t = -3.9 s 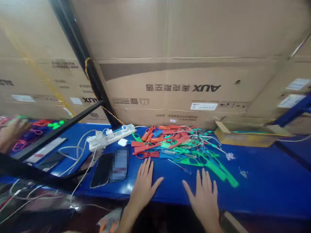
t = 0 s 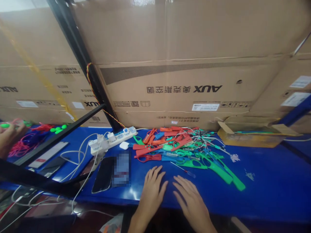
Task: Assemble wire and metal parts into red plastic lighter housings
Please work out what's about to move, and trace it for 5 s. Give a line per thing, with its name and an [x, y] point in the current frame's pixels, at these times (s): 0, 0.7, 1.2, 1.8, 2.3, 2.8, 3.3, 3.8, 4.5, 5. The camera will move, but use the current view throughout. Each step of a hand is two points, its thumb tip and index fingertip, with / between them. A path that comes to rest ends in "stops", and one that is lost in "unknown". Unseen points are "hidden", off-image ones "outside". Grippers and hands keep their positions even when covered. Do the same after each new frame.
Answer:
red plastic lighter housing: [183, 142] [181, 138] [179, 143] [177, 178] [177, 180] [172, 183] [172, 183] [169, 182] stops
wire and metal tube assembly: hidden hidden hidden [194, 131] [194, 114] [177, 163] [170, 177] [167, 175] stops
left hand: [166, 180]/[167, 172] [183, 139]/[181, 136] [168, 145]/[170, 144] [164, 178]/[164, 169] [161, 176]/[162, 168] [165, 176]/[162, 162] [159, 180]/[158, 175] [154, 180]/[157, 172] [159, 184]/[162, 182] [157, 180]/[160, 180]
right hand: [176, 194]/[171, 184] [177, 193]/[172, 184] [180, 194]/[174, 187] [193, 134]/[192, 132] [190, 120]/[190, 117] [170, 167]/[171, 160] [181, 178]/[180, 173] [178, 181]/[177, 174] [180, 181]/[178, 174] [178, 182]/[178, 177]

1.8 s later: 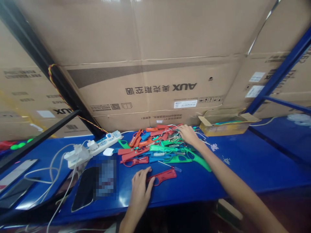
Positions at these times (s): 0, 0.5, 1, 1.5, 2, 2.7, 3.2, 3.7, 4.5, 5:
red plastic lighter housing: [164, 176] [164, 178] [158, 182] [158, 182] [155, 181] stops
wire and metal tube assembly: [178, 128] [174, 112] [160, 162] [156, 177] [153, 176] [154, 180] [153, 178] stops
left hand: [151, 178]/[152, 169] [148, 177]/[149, 169] [149, 177]/[146, 164] [146, 182]/[145, 177] [141, 183]/[144, 174] [145, 186]/[149, 183] [143, 183]/[146, 182] stops
right hand: [176, 131]/[176, 129] [171, 118]/[172, 116] [153, 168]/[154, 161] [166, 176]/[166, 171] [164, 179]/[163, 173] [165, 178]/[164, 172] [164, 180]/[164, 175] [163, 181]/[164, 178] stops

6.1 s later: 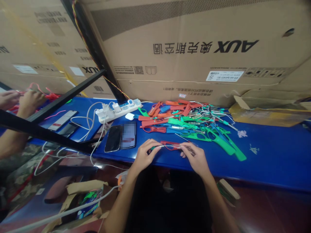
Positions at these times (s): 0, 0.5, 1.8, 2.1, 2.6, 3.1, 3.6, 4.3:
left hand: [160, 147]/[164, 146] [161, 148]/[164, 146] [161, 149]/[165, 145] [163, 150]/[166, 147] [170, 152]/[172, 148] [169, 150]/[170, 151] [169, 153]/[172, 151] [164, 150]/[170, 146]
right hand: [181, 147]/[179, 146] [181, 147]/[179, 147] [182, 148]/[179, 147] [179, 149]/[177, 150] [179, 150]/[177, 151] [179, 150]/[178, 151] [178, 150]/[177, 150] [174, 154]/[173, 148]

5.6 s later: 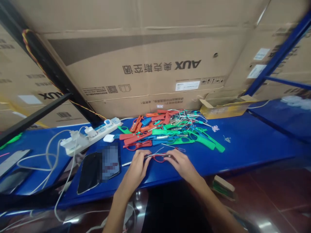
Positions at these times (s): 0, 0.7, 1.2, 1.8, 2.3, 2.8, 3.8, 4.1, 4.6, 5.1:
left hand: [150, 158]/[152, 155] [148, 156]/[152, 153] [151, 153]/[152, 152] [151, 156]/[152, 157] [151, 157]/[152, 156] [152, 157]/[152, 157] [153, 159]/[153, 155] [152, 159]/[152, 159] [152, 156]/[153, 157] [155, 159]/[154, 161]
right hand: [166, 159]/[164, 157] [167, 157]/[165, 155] [167, 155]/[166, 155] stops

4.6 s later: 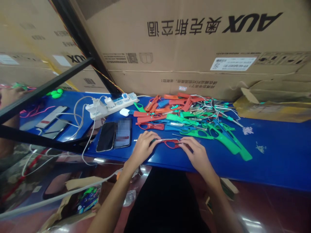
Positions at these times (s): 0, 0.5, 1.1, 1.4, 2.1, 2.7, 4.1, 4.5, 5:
red plastic lighter housing: [173, 143] [172, 145] [168, 148] stops
wire and metal tube assembly: [163, 140] [163, 142] [159, 145] stops
left hand: [161, 140]/[161, 141] [163, 144]/[161, 145] [158, 145]/[157, 145] [157, 146]/[157, 146] [158, 146]/[158, 146] [162, 147]/[165, 142] [165, 144]/[166, 145] [165, 144]/[167, 144] [162, 145]/[168, 145]
right hand: [181, 144]/[179, 144] [179, 145]/[178, 145] [177, 149]/[174, 149] [176, 151]/[172, 151] [176, 151]/[172, 152] [175, 149]/[171, 149] [171, 152]/[168, 144] stops

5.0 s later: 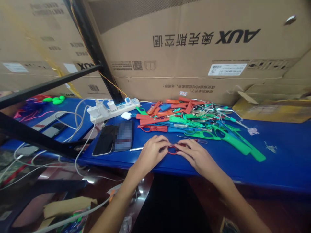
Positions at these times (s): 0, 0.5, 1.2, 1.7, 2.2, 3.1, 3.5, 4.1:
left hand: [167, 146]/[173, 146] [170, 147]/[172, 149] [171, 147]/[171, 147] [172, 150]/[171, 145] [171, 150]/[171, 145] [165, 148]/[165, 147] [165, 147]/[166, 147] [165, 152]/[167, 147]
right hand: [179, 152]/[172, 146] [179, 154]/[173, 147] [178, 153]/[175, 147] [177, 154]/[175, 147] [177, 154]/[175, 147] [179, 145]/[177, 146] stops

